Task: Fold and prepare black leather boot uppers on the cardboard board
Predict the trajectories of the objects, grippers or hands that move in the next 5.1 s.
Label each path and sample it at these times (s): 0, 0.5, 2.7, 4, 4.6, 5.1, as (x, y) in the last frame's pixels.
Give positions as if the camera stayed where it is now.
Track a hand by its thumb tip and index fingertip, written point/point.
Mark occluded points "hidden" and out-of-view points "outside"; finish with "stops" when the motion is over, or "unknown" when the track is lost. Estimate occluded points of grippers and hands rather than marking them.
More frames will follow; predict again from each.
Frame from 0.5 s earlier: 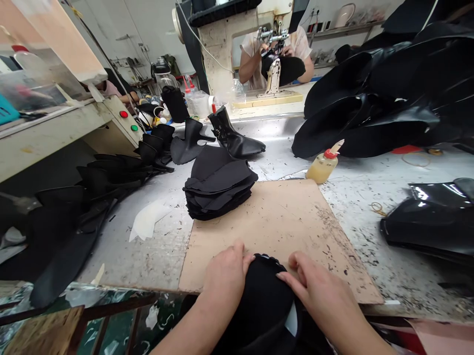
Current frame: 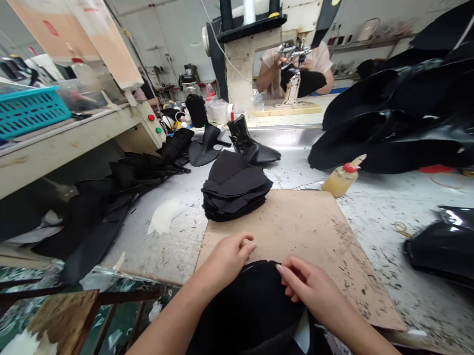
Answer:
black leather boot upper with buckle: (252, 311) (255, 318) (328, 259) (312, 246) (314, 251) (317, 251)
left hand: (254, 244)/(254, 244) (207, 338)/(227, 320) (322, 306)/(327, 263) (306, 277)/(318, 279) (346, 350)/(338, 305) (288, 253)/(287, 249)
right hand: (278, 265)/(284, 283) (248, 310)/(233, 304) (378, 288)/(392, 315) (361, 303)/(345, 298) (369, 337)/(345, 306) (295, 251)/(285, 238)

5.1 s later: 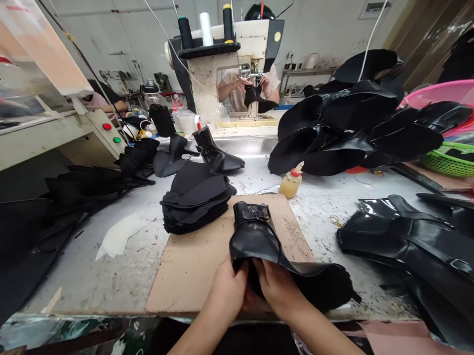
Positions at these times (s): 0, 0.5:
right hand: (251, 258)/(245, 246) (241, 244)/(237, 233)

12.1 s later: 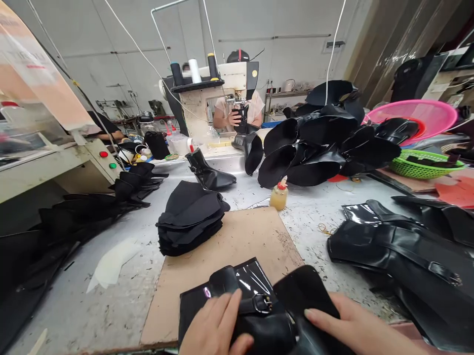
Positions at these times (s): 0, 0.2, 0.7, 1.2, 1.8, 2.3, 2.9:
black leather vamp piece: (311, 311) (292, 288) (280, 275) (282, 277) (282, 283) (289, 288) (299, 296)
black leather shaft piece with buckle strap: (233, 308) (225, 301) (229, 301) (237, 301) (246, 310) (241, 312) (242, 320)
left hand: (246, 320)/(247, 289) (255, 297)/(259, 280) (233, 290)/(256, 279) (239, 287)/(257, 275) (244, 286)/(259, 272) (256, 297)/(266, 268) (255, 301)/(267, 270)
right hand: (296, 301)/(290, 308) (280, 273)/(274, 268) (270, 262)/(270, 266) (271, 263)/(269, 262) (267, 266)/(267, 263) unknown

